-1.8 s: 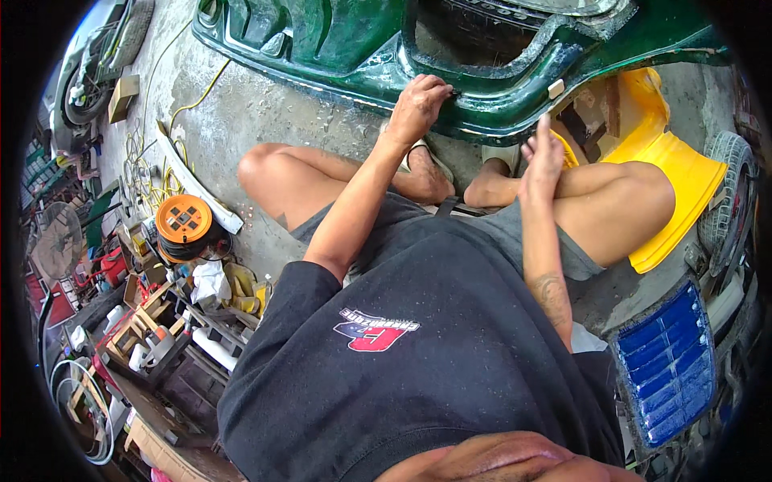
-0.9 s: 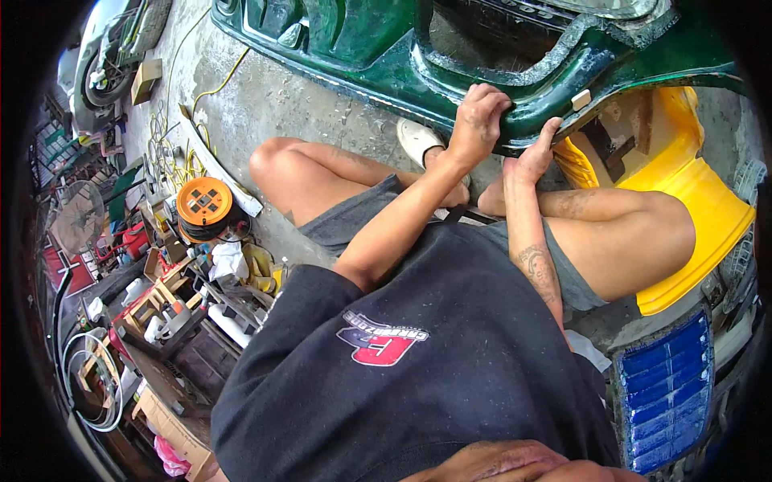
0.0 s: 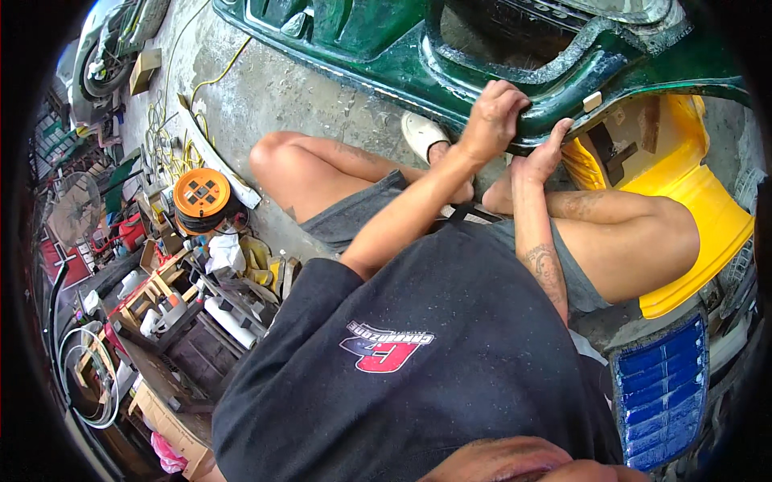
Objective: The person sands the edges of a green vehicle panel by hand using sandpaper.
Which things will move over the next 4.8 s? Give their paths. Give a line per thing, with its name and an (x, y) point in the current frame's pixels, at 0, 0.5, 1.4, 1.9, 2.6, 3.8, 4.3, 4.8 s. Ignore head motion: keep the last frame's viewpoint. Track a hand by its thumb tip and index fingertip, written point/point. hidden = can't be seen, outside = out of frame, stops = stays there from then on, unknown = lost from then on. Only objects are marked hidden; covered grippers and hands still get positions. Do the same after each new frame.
left hand: (513, 102)/(520, 100) (499, 101)/(505, 99) (473, 94)/(479, 89) (477, 99)/(480, 87) (499, 100)/(504, 103) (494, 105)/(501, 104) (481, 91)/(484, 90) (471, 97)/(479, 90)

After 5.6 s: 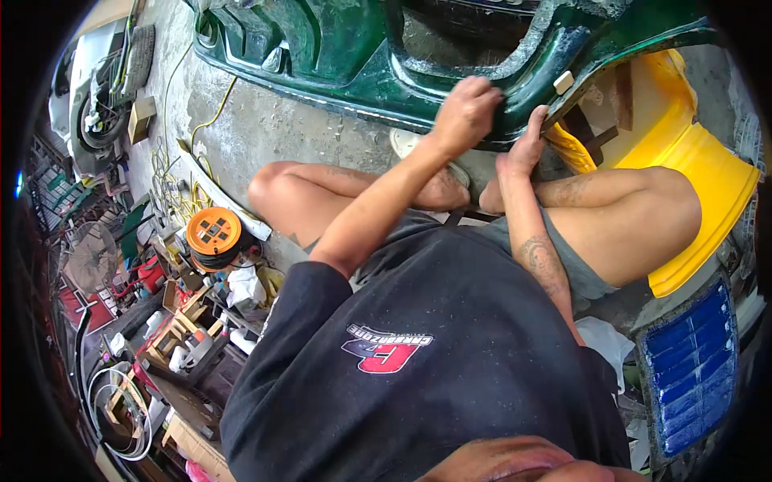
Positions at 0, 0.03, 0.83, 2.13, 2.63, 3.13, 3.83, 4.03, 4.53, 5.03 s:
left hand: (498, 101)/(503, 95) (504, 100)/(508, 94) (500, 102)/(507, 97) (496, 108)/(504, 104) (518, 99)/(525, 93) (505, 98)/(513, 92) (508, 101)/(516, 95) (485, 107)/(491, 101) (492, 107)/(495, 102) (472, 105)/(482, 97)

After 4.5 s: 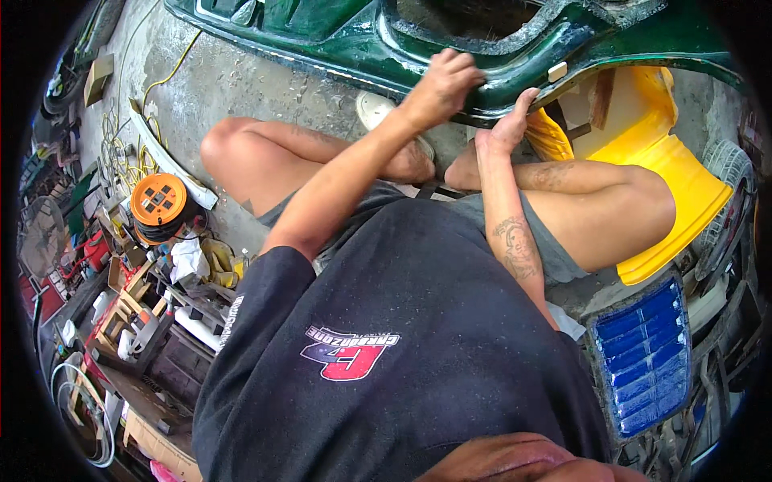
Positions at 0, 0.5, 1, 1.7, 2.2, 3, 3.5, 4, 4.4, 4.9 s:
left hand: (476, 84)/(480, 79) (454, 79)/(467, 73) (432, 69)/(436, 63) (430, 69)/(434, 61) (428, 63)/(432, 62) (425, 61)/(430, 60) (434, 69)/(439, 68) (410, 56)/(418, 55) (449, 69)/(454, 68) (454, 71)/(464, 69)

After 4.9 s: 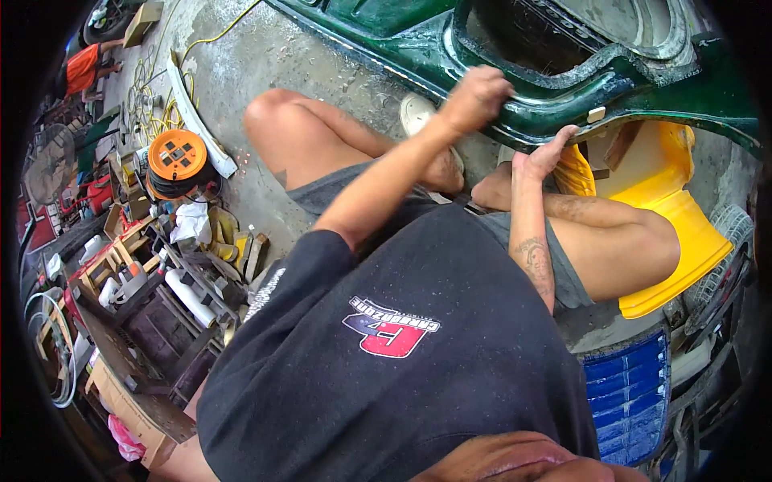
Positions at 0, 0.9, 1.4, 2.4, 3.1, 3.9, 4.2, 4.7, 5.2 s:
small black sandpaper piece: hidden (442, 64) (437, 60) (441, 56) (445, 56) (444, 54) (445, 55) (444, 54) (436, 50)
small off-white sanding block: (596, 114) (596, 114) (597, 113) (548, 93) (574, 88) (527, 89) (500, 86) (495, 77) (485, 63)
left hand: (500, 93)/(509, 93) (440, 43)/(441, 46) (432, 40)/(437, 42) (436, 35)/(439, 38) (439, 36)/(442, 38) (440, 35)/(442, 39) (438, 35)/(441, 36) (437, 33)/(440, 36) (427, 31)/(431, 34)
right hand: (578, 127)/(559, 112) (600, 135)/(611, 131) (590, 114)/(606, 109) (549, 91)/(564, 92) (578, 96)/(597, 88) (520, 89)/(542, 93) (502, 89)/(517, 89) (501, 78)/(495, 64) (496, 83)/(500, 79)

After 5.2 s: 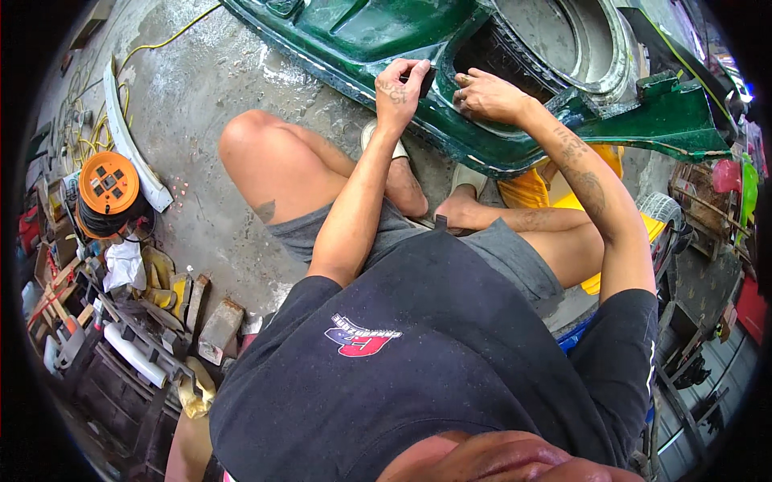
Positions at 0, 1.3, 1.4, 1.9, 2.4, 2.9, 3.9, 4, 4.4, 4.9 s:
small black sandpaper piece: (427, 81) (407, 82) (409, 83) (412, 90) (411, 100) (541, 119) (432, 109) (434, 107) (428, 85) (434, 110)
small off-white sanding block: (461, 96) (536, 62) stops
left hand: (425, 62)/(423, 64) (406, 59)/(406, 62) (408, 61)/(408, 63) (412, 69)/(410, 73) (414, 80)/(412, 85) (552, 107)/(544, 109) (439, 111)/(443, 102) (442, 111)/(447, 100) (430, 81)/(443, 76) (436, 106)/(439, 101)
right hand: (469, 115)/(472, 111) (630, 138)/(629, 135) (645, 168)/(642, 163) (599, 161)/(591, 166) (557, 164)/(548, 169) (605, 144)/(592, 145) (550, 67)/(557, 70) (552, 65)/(561, 67) (548, 62)/(555, 62) (548, 60)/(554, 62)

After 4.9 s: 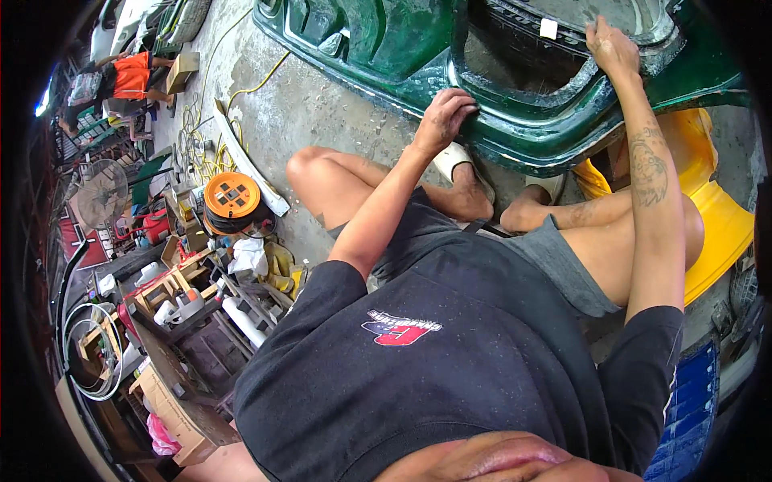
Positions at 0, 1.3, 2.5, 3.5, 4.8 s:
small black sandpaper piece: (470, 113) (518, 126) (512, 103) (561, 113) hidden
left hand: (471, 108)/(473, 102) (514, 131)/(522, 123) (505, 108)/(509, 99) (556, 117)/(556, 115) (585, 74)/(581, 72)
right hand: (586, 23)/(598, 23) (592, 26)/(599, 28) (590, 28)/(593, 33) (591, 27)/(599, 28) (580, 18)/(581, 19)

